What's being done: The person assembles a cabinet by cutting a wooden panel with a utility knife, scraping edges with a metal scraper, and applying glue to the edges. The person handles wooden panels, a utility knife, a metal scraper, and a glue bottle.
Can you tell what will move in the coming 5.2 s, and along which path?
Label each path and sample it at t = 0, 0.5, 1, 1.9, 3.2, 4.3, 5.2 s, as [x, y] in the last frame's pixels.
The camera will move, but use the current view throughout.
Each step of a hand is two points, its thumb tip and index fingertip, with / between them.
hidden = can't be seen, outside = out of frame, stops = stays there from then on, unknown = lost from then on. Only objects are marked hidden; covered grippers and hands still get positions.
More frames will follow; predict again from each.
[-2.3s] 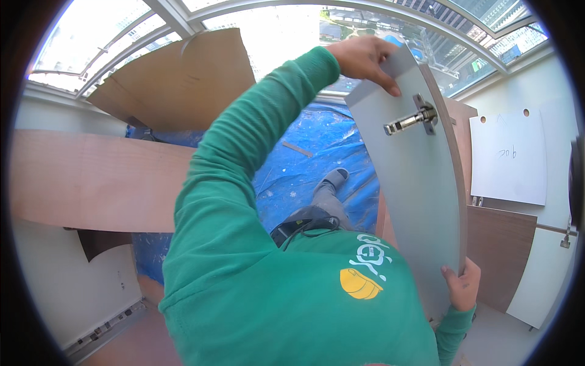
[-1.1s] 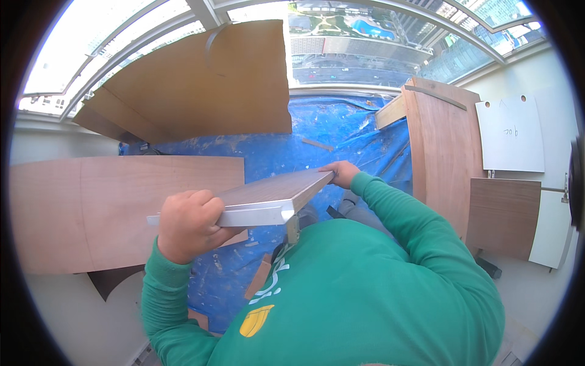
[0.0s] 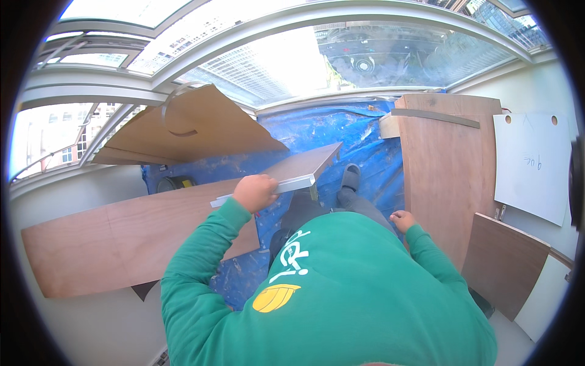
white and brown cabinet door with hinges and metal trim: [292, 171] [304, 164] [308, 172] [346, 140] [374, 118] [381, 123] [381, 123]
long brown edge banding strip: [436, 116] [436, 116] [436, 116] [436, 116] [446, 117] [483, 151] [483, 151]
left hand: [277, 194]/[268, 190] [297, 184]/[289, 176] [300, 191]/[297, 184] [343, 153]/[342, 153] [397, 132]/[400, 132] [358, 159]/[369, 134] [340, 190]/[349, 187]
right hand: [390, 216]/[391, 215] [378, 231]/[380, 231] [369, 228]/[372, 226] [422, 214]/[424, 211] [427, 118]/[425, 111] [447, 164]/[452, 158] [405, 201]/[407, 195]

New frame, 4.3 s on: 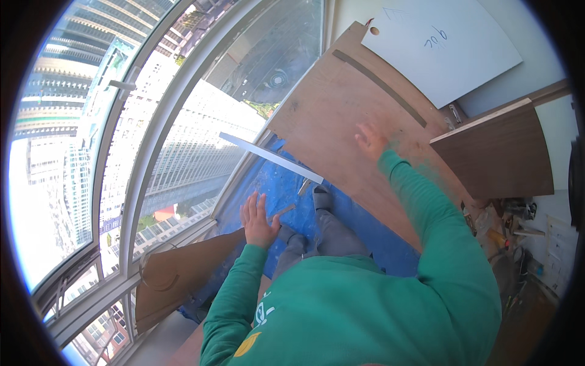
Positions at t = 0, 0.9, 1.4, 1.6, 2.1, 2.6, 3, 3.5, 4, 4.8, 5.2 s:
left hand: [275, 218]/[262, 196] [251, 282]/[261, 270] [208, 296]/[216, 298] [200, 295]/[205, 295] [198, 289]/[201, 289] [202, 286]/[203, 284] [205, 288]/[206, 288] stops
right hand: [358, 137]/[359, 125] [350, 205]/[349, 198] [340, 228]/[344, 225] [335, 246]/[340, 241] [324, 261]/[329, 258] [326, 269]/[336, 272] [322, 272]/[333, 269] [309, 266]/[314, 269] [316, 263]/[323, 267] stops

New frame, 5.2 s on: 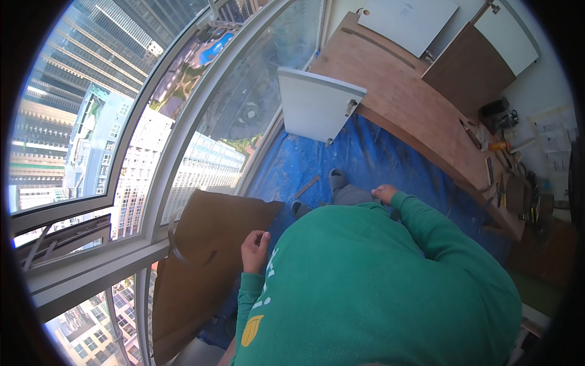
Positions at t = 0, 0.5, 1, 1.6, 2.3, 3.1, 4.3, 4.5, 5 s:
white and brown cabinet door with hinges and metal trim: [317, 105] [317, 105] [317, 105] [323, 116] [324, 118] [418, 134] [442, 106] [457, 123] [477, 141]
left hand: [267, 234]/[266, 236] [295, 174]/[295, 182] [352, 107]/[347, 100] [331, 108]/[326, 100] [332, 115]/[328, 109] [454, 123]/[447, 116] outside [331, 28]/[330, 35] [346, 117]/[354, 122]
right hand: [371, 191]/[375, 196] [376, 181]/[378, 185] [407, 180]/[406, 185] [385, 219]/[384, 224] [367, 229]/[366, 233] [397, 216]/[387, 222] [503, 183]/[496, 177] [541, 174]/[537, 173] [562, 127]/[564, 129]

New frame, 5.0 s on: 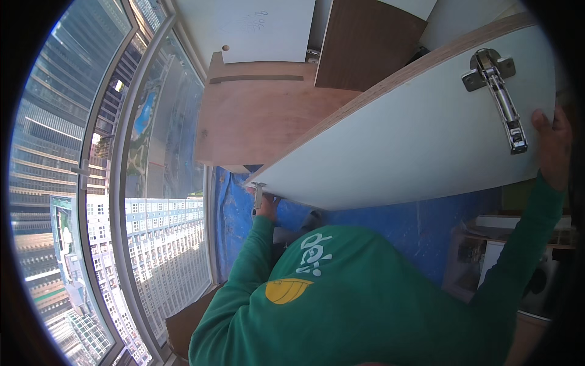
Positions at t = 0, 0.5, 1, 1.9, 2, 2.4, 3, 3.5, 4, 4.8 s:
white and brown cabinet door with hinges and metal trim: [402, 142] [409, 103] [383, 165] [341, 176] [334, 176] [337, 175] [322, 174] [327, 168] [325, 168] [334, 168]
left hand: [252, 185]/[265, 180] [278, 189]/[281, 196] [364, 168]/[367, 110] [320, 178]/[316, 173] [318, 178]/[315, 173] [317, 177]/[315, 171] [298, 175]/[300, 168] [296, 172]/[298, 150] [300, 176]/[301, 149] [308, 182]/[313, 155]
right hand: [533, 103]/[533, 90] [531, 94]/[536, 65] [396, 172]/[422, 149] [349, 193]/[356, 180] [356, 212]/[361, 200] [361, 263]/[366, 260] [359, 238]/[362, 238] [354, 180]/[365, 161] [354, 189]/[351, 171] [354, 220]/[355, 220]

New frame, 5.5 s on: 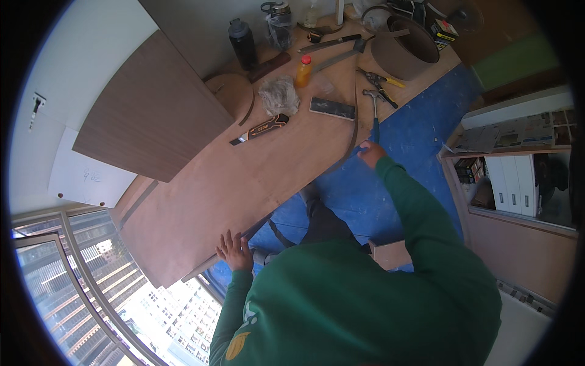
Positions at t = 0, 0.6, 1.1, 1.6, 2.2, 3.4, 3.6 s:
white and brown cabinet door with hinges and metal trim: [224, 252] [224, 252] [224, 252] [224, 252] [224, 252] [236, 246] [239, 238]
long flat metal scraper with black handle: [329, 43] [329, 43] [329, 43] [329, 43] [327, 45] [256, 253] [248, 258]
left hand: [243, 238]/[238, 234] [235, 241]/[222, 240] [237, 241]/[225, 238] [256, 271]/[255, 274] [251, 251]/[257, 251] [183, 272]/[183, 284] [177, 265]/[174, 281]
right hand: [359, 154]/[361, 150] [355, 138]/[355, 138] [361, 117]/[366, 120] [347, 38]/[341, 33] [354, 42]/[352, 38] [294, 205]/[294, 201] [281, 216]/[268, 211]

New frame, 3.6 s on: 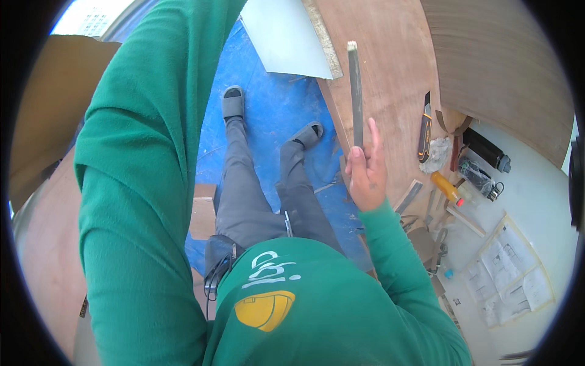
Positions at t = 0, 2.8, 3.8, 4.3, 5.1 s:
long flat metal scraper with black handle: [356, 110] [340, 57] [337, 75] [353, 64] [367, 68]
right hand: [357, 149]/[364, 125] [350, 117]/[352, 90] [349, 125]/[353, 97] [336, 58]/[339, 66] [336, 70]/[338, 72]

